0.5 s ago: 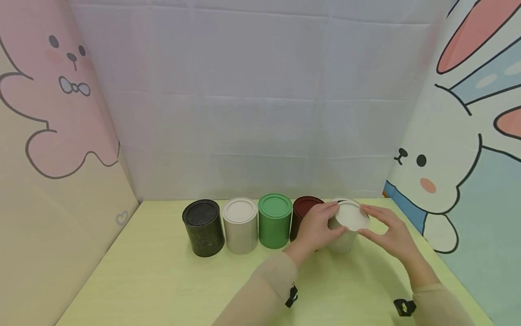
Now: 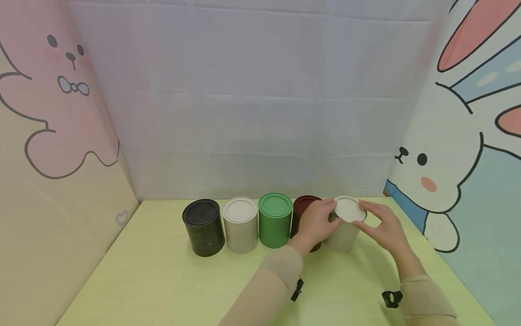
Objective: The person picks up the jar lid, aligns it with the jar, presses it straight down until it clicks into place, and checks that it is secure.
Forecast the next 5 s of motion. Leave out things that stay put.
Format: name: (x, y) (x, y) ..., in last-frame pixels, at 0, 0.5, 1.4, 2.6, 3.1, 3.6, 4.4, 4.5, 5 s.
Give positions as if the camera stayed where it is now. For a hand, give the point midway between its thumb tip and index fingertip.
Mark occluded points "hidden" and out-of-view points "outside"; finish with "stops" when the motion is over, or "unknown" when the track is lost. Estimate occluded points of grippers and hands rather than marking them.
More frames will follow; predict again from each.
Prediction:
right hand: (355, 213) (357, 210) (349, 202) (354, 209) (353, 210) (353, 210) (362, 220) stops

